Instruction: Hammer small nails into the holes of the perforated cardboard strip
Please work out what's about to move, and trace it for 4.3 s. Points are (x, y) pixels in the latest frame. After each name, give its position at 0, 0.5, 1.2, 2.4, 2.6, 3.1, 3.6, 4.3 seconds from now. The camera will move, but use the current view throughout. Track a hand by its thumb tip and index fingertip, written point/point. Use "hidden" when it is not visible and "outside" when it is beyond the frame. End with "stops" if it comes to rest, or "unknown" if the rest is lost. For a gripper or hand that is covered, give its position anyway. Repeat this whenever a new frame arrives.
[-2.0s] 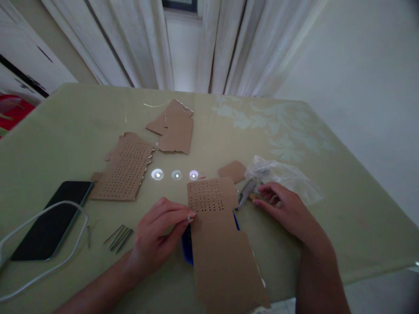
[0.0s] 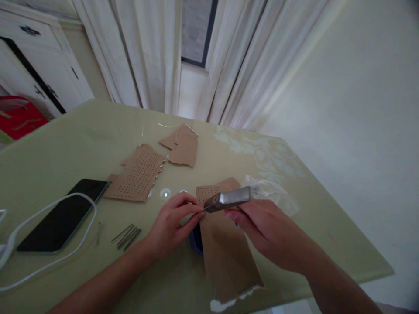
hammer with steel head and wooden handle: (228, 199) (230, 196) (210, 198) (241, 169) (247, 170) (243, 174) (234, 182) (219, 193)
small steel nail: (99, 233) (99, 233) (99, 233) (99, 233) (114, 223) (148, 201) (202, 198) (202, 202)
left hand: (199, 211)/(203, 214) (206, 227)/(207, 196) (204, 223)/(204, 194) (104, 242)/(108, 231) (107, 231)/(112, 225) (142, 204)/(144, 203) (196, 198)/(197, 199) (196, 204)/(201, 205)
right hand: (226, 210)/(224, 216) (226, 208)/(222, 212) (215, 207)/(212, 211) (238, 178)/(233, 184) (243, 179)/(236, 185) (242, 183)/(233, 186) (235, 190)/(228, 194) (224, 200)/(225, 206)

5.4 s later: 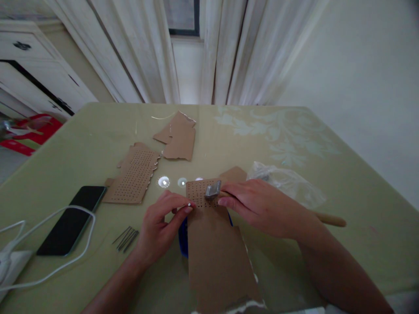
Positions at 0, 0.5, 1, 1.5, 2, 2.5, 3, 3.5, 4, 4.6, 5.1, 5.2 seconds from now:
hammer with steel head and wooden handle: (214, 190) (213, 189) (217, 189) (199, 199) (195, 200) (195, 201) (193, 202) (193, 202) (201, 193) (197, 194) (208, 191) (208, 192)
left hand: (187, 206)/(193, 208) (188, 206)/(194, 210) (190, 206)/(194, 213) (189, 208)/(196, 211) (198, 221)/(197, 196) (199, 221)/(197, 194) (199, 220)/(197, 195) (197, 219)/(196, 194) (203, 227)/(200, 189) (201, 220)/(200, 190) stops
right hand: (218, 201)/(223, 205) (218, 200)/(224, 205) (213, 205)/(217, 211) (206, 212)/(209, 213) (205, 213)/(202, 215) (201, 214)/(199, 214) (201, 215)/(200, 217) (199, 214)/(200, 216) (205, 208)/(202, 208) (202, 208)/(199, 209) (216, 197)/(214, 200) (216, 197)/(213, 200)

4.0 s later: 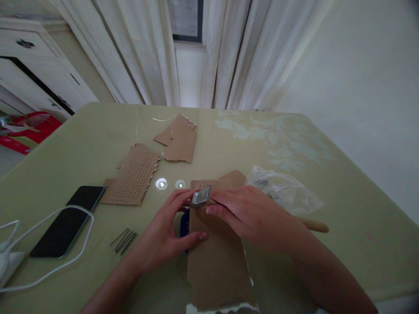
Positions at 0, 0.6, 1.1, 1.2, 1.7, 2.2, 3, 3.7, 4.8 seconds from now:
hammer with steel head and wooden handle: (202, 196) (198, 196) (209, 194) (209, 195) (211, 194) (211, 197) (209, 198) (212, 192) (213, 192)
bunch of steel nails: (124, 242) (124, 242) (124, 242) (124, 242) (124, 242) (123, 242) (168, 181) (171, 183) (171, 183)
small steel nail: hidden hidden hidden hidden hidden hidden hidden (190, 198) (163, 185)
left hand: (202, 230)/(200, 192) (201, 223)/(201, 193) (200, 222)/(199, 193) (199, 223)/(199, 193) (176, 204)/(174, 188) (130, 245)/(123, 236) (168, 181)/(172, 183) (189, 199)/(190, 198) (160, 182)/(162, 185)
right hand: (206, 210)/(202, 211) (202, 211)/(199, 212) (216, 200)/(214, 203) (216, 200)/(213, 203) (219, 201)/(222, 209) (218, 204)/(221, 211) (216, 205)/(218, 211) (218, 200)/(220, 206) (218, 201)/(222, 208)

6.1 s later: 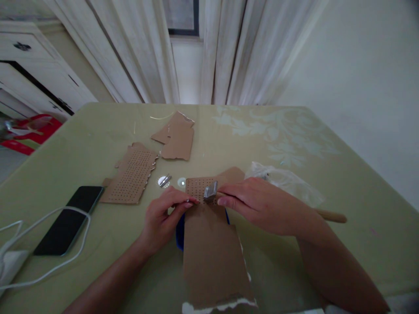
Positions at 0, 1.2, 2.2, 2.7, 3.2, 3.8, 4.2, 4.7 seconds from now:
hammer with steel head and wooden handle: (211, 191) (212, 191) (209, 179) (208, 179) (208, 180) (208, 182) (212, 185) (202, 193)
right hand: (216, 200)/(221, 207) (217, 201)/(221, 207) (209, 193)/(214, 198) (211, 192)/(215, 197) (210, 192)/(218, 199) (210, 194)/(220, 202) (213, 198)/(215, 203) (207, 205)/(210, 206)

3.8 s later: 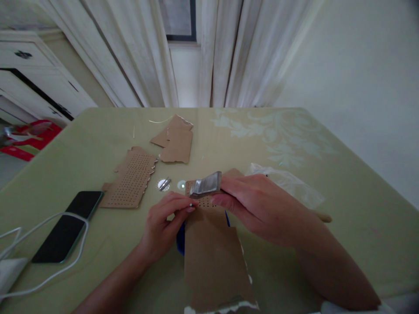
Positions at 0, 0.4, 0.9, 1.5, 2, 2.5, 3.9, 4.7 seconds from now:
hammer with steel head and wooden handle: (207, 185) (210, 188) (200, 196) (196, 197) (198, 198) (199, 195) (202, 198) (206, 196)
left hand: (190, 205)/(197, 206) (191, 205)/(197, 208) (190, 207)/(197, 210) (190, 207)/(197, 211) (191, 206)/(197, 212) (200, 220)/(199, 194) (168, 200)/(169, 205) (188, 201)/(191, 201)
right hand: (208, 197)/(219, 205) (211, 201)/(214, 206) (206, 208)/(209, 209) (205, 208)/(209, 209) (203, 210)/(204, 208) (205, 208)/(203, 209) (211, 203)/(218, 210) (217, 200)/(224, 207)

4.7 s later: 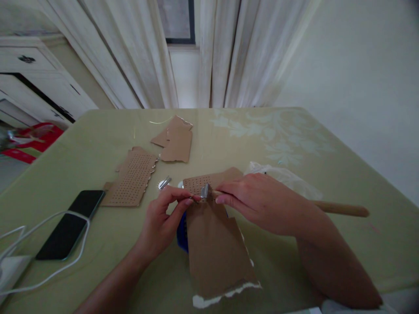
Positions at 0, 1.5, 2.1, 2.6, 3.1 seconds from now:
left hand: (188, 198)/(191, 198) (191, 201)/(195, 205) (192, 201)/(198, 203) (196, 204)/(198, 202) (204, 217)/(201, 197)
right hand: (216, 196)/(224, 203) (209, 202)/(209, 207) (210, 199)/(213, 206) (211, 202)/(210, 206) (207, 200)/(201, 201)

